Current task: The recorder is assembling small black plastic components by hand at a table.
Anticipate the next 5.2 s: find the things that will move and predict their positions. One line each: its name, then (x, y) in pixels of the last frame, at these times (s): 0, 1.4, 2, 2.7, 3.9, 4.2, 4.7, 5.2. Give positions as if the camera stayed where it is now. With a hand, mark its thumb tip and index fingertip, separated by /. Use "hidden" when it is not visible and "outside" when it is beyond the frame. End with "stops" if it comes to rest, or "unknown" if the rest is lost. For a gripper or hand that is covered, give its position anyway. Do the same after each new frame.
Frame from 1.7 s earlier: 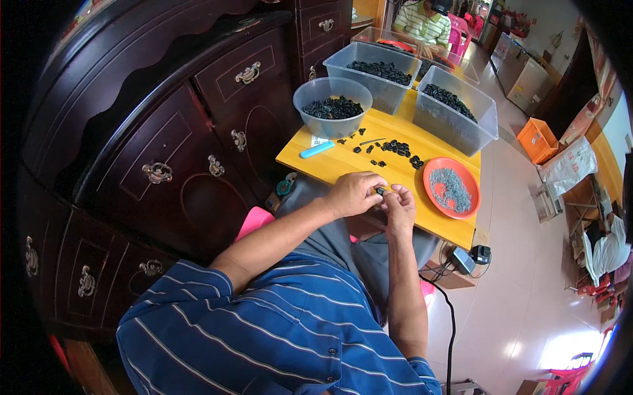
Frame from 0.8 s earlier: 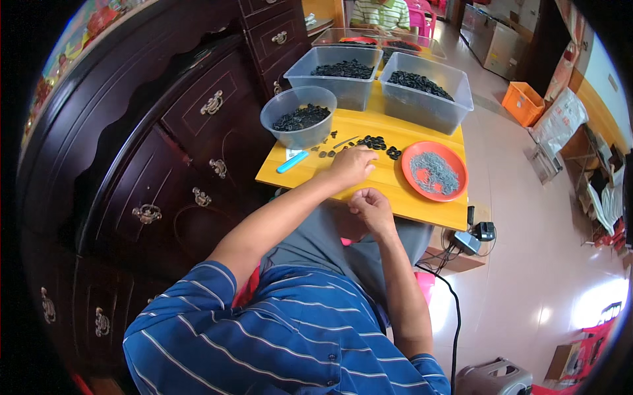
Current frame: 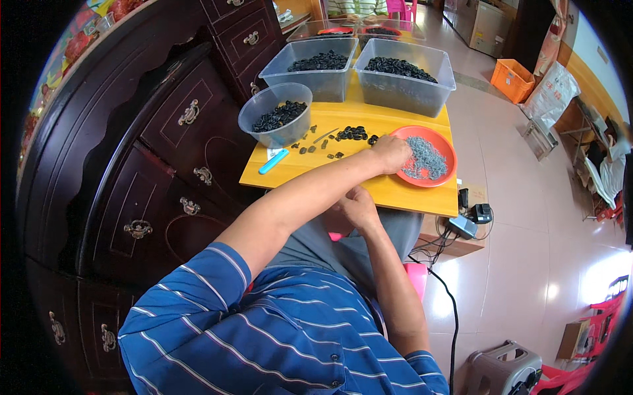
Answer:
left hand: (402, 162)/(401, 160) (414, 157)/(412, 156) (408, 148)/(408, 148) (384, 163)/(382, 162) (358, 170)/(361, 168) (359, 168)/(360, 169) (357, 157)/(358, 164) (362, 156)/(363, 164)
right hand: (334, 194)/(334, 194) (336, 193)/(335, 192) (356, 180)/(354, 180) (393, 166)/(390, 166) (364, 172)/(366, 169) (366, 172)/(367, 169) (374, 167)/(371, 167) (412, 154)/(417, 144)

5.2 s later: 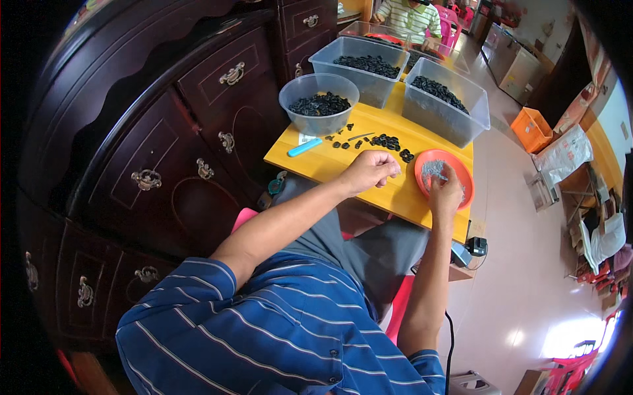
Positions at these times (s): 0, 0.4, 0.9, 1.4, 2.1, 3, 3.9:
left hand: (398, 166)/(395, 173) (396, 171)/(399, 172) (394, 173)/(390, 172) (394, 179)/(395, 174) (393, 180)/(391, 176) (399, 181)/(399, 178) (392, 162)/(395, 160)
right hand: (437, 176)/(444, 168) (409, 175)/(400, 177) (403, 177)/(397, 177) (404, 178)/(399, 177) (400, 180)/(396, 182) (403, 180)/(400, 182) (413, 180)/(409, 181)

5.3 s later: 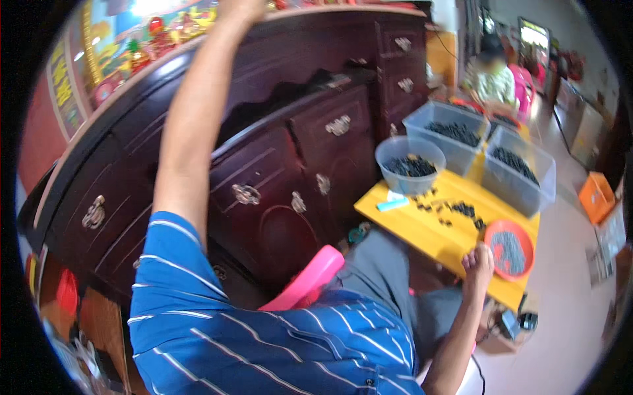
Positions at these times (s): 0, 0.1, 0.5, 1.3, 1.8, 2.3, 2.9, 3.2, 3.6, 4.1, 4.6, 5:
small black plastic base piece: hidden hidden hidden hidden hidden hidden (428, 258) (426, 258) (427, 259) (435, 258) (441, 256) (447, 255)
left hand: (258, 3)/outside (258, 6)/(255, 4) (422, 202)/(428, 192) (422, 243)/(421, 242) (411, 235)/(411, 237) (418, 237)/(418, 240) (424, 252)/(425, 253) (422, 253)/(423, 253) (423, 254)/(422, 254) (427, 246)/(429, 242) (436, 217)/(441, 207) (463, 230)/(473, 220)
right hand: (484, 244)/(479, 247) (481, 241)/(475, 244) (451, 244)/(445, 250) (437, 234)/(434, 238) (442, 217)/(446, 218) (447, 237)/(448, 236) (432, 259)/(434, 255) (430, 260)/(433, 257) (429, 260)/(434, 259) (434, 259)/(439, 258) (443, 257)/(447, 255) (450, 255)/(453, 254)

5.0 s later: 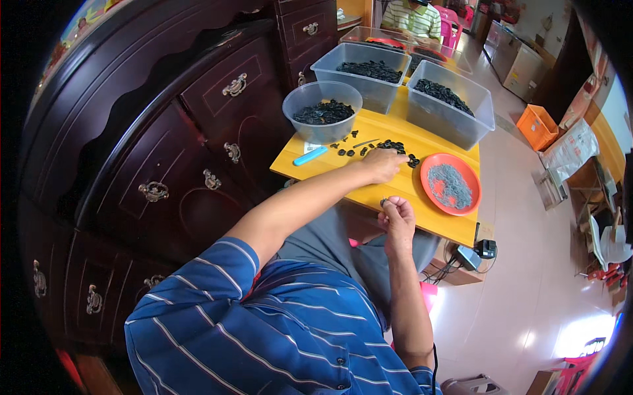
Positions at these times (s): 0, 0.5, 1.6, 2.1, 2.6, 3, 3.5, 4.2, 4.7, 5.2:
small black plastic base piece: (384, 201) (387, 200) (382, 202) (377, 203) (375, 205) (376, 204) (377, 203) (377, 205) (375, 205) (358, 181)
small black plastic cap piece: hidden hidden (374, 192) (372, 195) (373, 199) (375, 200) (377, 199) (377, 202) (375, 203) (358, 179)
left hand: (397, 171)/(406, 159) (402, 178)/(399, 175) (370, 194)/(379, 189) (369, 200)/(376, 191) (369, 205)/(377, 195) (370, 211)/(379, 189) (374, 208)/(378, 190) (376, 209)/(380, 196) (376, 208)/(379, 199) (358, 186)/(358, 178)

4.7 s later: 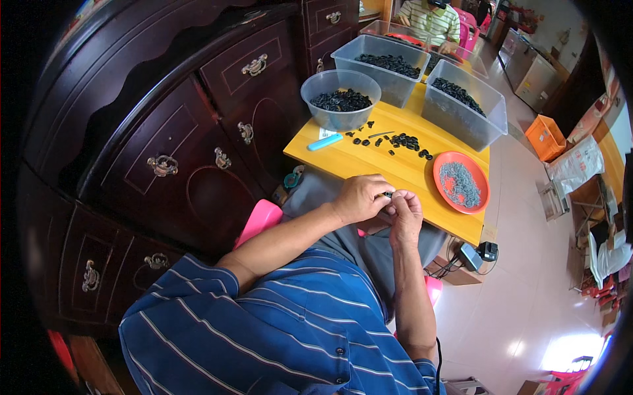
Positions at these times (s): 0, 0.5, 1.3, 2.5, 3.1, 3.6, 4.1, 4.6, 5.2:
small black plastic base piece: (388, 196) (372, 170) hidden hidden hidden hidden hidden hidden hidden
small black plastic cap piece: (388, 194) (372, 168) hidden hidden hidden hidden hidden hidden hidden
left hand: (389, 199)/(392, 190) (372, 176)/(373, 168) (388, 156)/(389, 151) (389, 189)/(392, 183) (360, 173)/(358, 171) (368, 177)/(367, 175) (381, 188)/(383, 185) (383, 188)/(387, 180) (396, 179)/(399, 170)

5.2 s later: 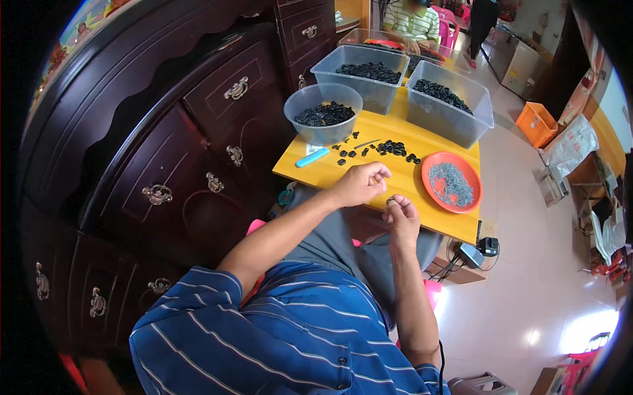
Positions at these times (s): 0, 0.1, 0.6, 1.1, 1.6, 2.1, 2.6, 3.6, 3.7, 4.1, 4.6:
small black plastic cap piece: hidden hidden hidden (398, 168) (393, 166) (388, 176) (383, 189) (386, 195) stops
left hand: (383, 187)/(386, 177) (385, 180)/(389, 170) (403, 171)/(408, 154) (397, 173)/(402, 161) (394, 170)/(393, 167) (387, 177)/(387, 170) (382, 195)/(387, 187) (382, 200)/(389, 191) (383, 203)/(390, 194) (383, 202)/(390, 195) (386, 207)/(390, 192)
right hand: (391, 201)/(394, 198) (399, 200)/(402, 197) (404, 201)/(408, 198) (404, 201)/(407, 197) (402, 200)/(405, 197) (401, 200)/(404, 197) (398, 200)/(400, 197) (392, 200)/(394, 196) (392, 199)/(393, 196) (389, 200)/(389, 198) (396, 199)/(390, 199)

